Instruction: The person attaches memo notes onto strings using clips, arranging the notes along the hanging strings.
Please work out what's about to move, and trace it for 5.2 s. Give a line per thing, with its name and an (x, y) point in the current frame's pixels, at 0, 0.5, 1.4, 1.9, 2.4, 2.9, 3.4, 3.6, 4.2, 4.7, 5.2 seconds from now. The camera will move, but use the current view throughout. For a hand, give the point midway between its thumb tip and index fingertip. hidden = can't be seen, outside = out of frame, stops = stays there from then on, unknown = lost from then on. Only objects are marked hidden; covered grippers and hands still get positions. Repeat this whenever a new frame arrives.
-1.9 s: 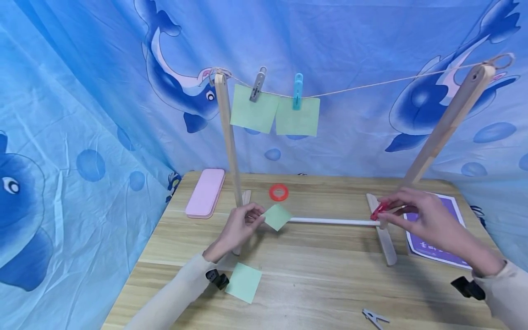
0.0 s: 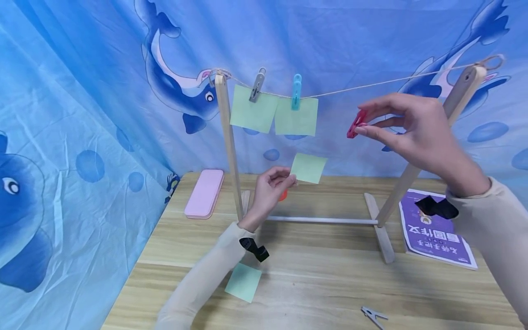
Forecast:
green memo note: (308, 168) (318, 155) (332, 135) (336, 126) (338, 118) stops
red clothespin: (356, 124) (352, 96) (348, 77) (344, 80) (342, 85) (337, 91) stops
left hand: (290, 175) (300, 165) (312, 148) (316, 142) (320, 137) (317, 135) (318, 134) (318, 134) (316, 139) (308, 146) (295, 155)
right hand: (359, 119) (359, 92) (355, 63) (348, 68) (341, 72) (337, 80) (336, 81) (336, 83) (339, 81) (362, 88) (378, 117)

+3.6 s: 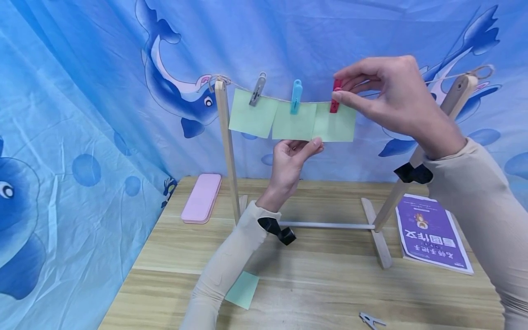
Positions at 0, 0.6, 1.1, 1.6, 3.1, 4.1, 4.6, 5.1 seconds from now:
left hand: (315, 138) (313, 143) (306, 150) (293, 159) (277, 203) (261, 256) (251, 270) (247, 274)
right hand: (332, 89) (336, 87) (358, 94) (374, 122) (379, 219) (369, 268) (370, 292) (371, 307)

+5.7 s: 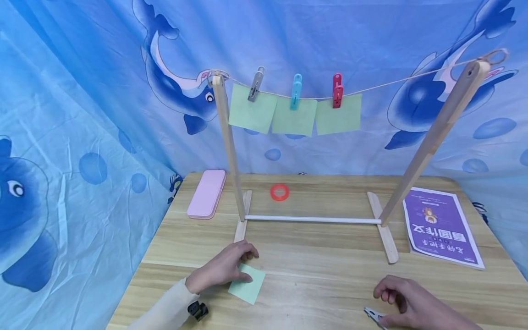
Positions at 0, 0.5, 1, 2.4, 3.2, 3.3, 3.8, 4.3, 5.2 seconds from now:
green memo note: (248, 284) (247, 284) (247, 284) (246, 285) (247, 288) (247, 288) (250, 288) (262, 281) (277, 261)
gray clothespin: (375, 316) (374, 314) (372, 305) (370, 300) (368, 294) (368, 293) (368, 287) (373, 278) (375, 259)
left hand: (250, 271) (249, 275) (248, 277) (248, 282) (251, 285) (251, 285) (254, 281) (258, 274) (264, 262)
right hand: (376, 310) (375, 310) (374, 312) (374, 310) (371, 303) (371, 301) (371, 293) (372, 281) (376, 262)

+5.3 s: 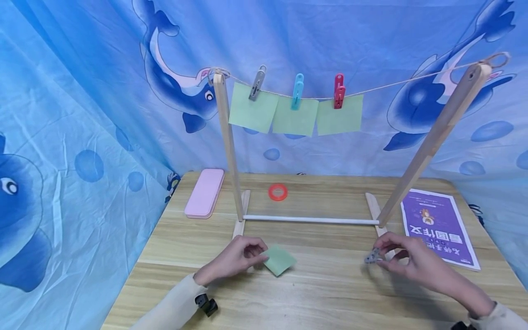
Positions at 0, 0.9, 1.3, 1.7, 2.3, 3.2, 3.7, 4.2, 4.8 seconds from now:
green memo note: (279, 260) (294, 238) (301, 223) (313, 214) (327, 192) (338, 168) (343, 162) (360, 150) (379, 140)
gray clothespin: (374, 257) (381, 226) (383, 210) (382, 195) (388, 169) (396, 122) (407, 88) (411, 68) (407, 65)
left hand: (264, 261) (277, 242) (284, 229) (295, 221) (308, 201) (322, 176) (327, 169) (340, 160) (357, 151)
right hand: (374, 260) (380, 230) (385, 213) (387, 200) (393, 172) (404, 118) (417, 78) (424, 52) (417, 43)

